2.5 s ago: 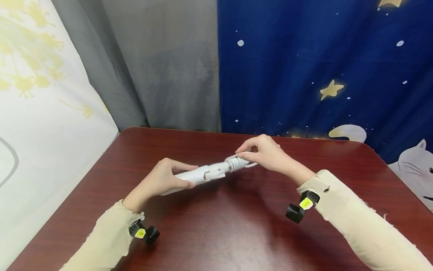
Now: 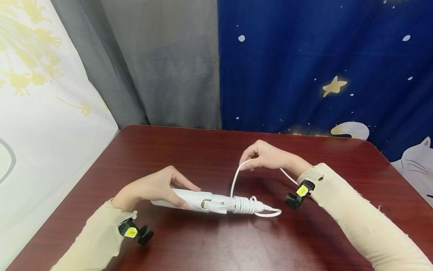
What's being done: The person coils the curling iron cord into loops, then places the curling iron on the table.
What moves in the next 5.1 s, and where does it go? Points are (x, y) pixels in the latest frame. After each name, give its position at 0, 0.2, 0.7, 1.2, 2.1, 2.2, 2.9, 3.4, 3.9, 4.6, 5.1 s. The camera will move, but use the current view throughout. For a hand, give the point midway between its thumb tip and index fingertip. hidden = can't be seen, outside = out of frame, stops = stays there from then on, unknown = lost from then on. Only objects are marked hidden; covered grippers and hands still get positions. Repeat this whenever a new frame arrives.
white curling iron with cord: (212, 203) (210, 192) (207, 161) (196, 143) (221, 184) (220, 190) (213, 196) (209, 169) (202, 145) (215, 154) (227, 179)
left hand: (190, 200) (190, 191) (188, 167) (177, 152) (192, 186) (191, 190) (194, 193) (193, 172) (180, 156) (188, 168) (194, 186)
right hand: (238, 170) (238, 167) (240, 163) (247, 164) (242, 172) (239, 171) (240, 168) (239, 166) (238, 161) (246, 165) (243, 167)

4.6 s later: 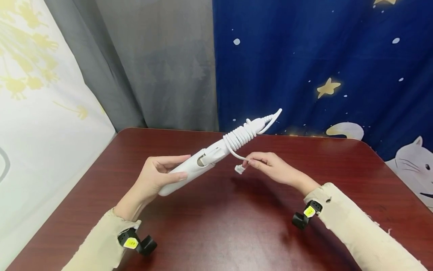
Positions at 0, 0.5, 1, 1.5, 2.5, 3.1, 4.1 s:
white curling iron with cord: (212, 154) (224, 179) (216, 214) (213, 196) (212, 158) (224, 181) hidden
left hand: (185, 168) (191, 186) (190, 207) (194, 195) (189, 166) (195, 184) unknown
right hand: (243, 165) (240, 167) (234, 183) (234, 181) (235, 180) (239, 184) unknown

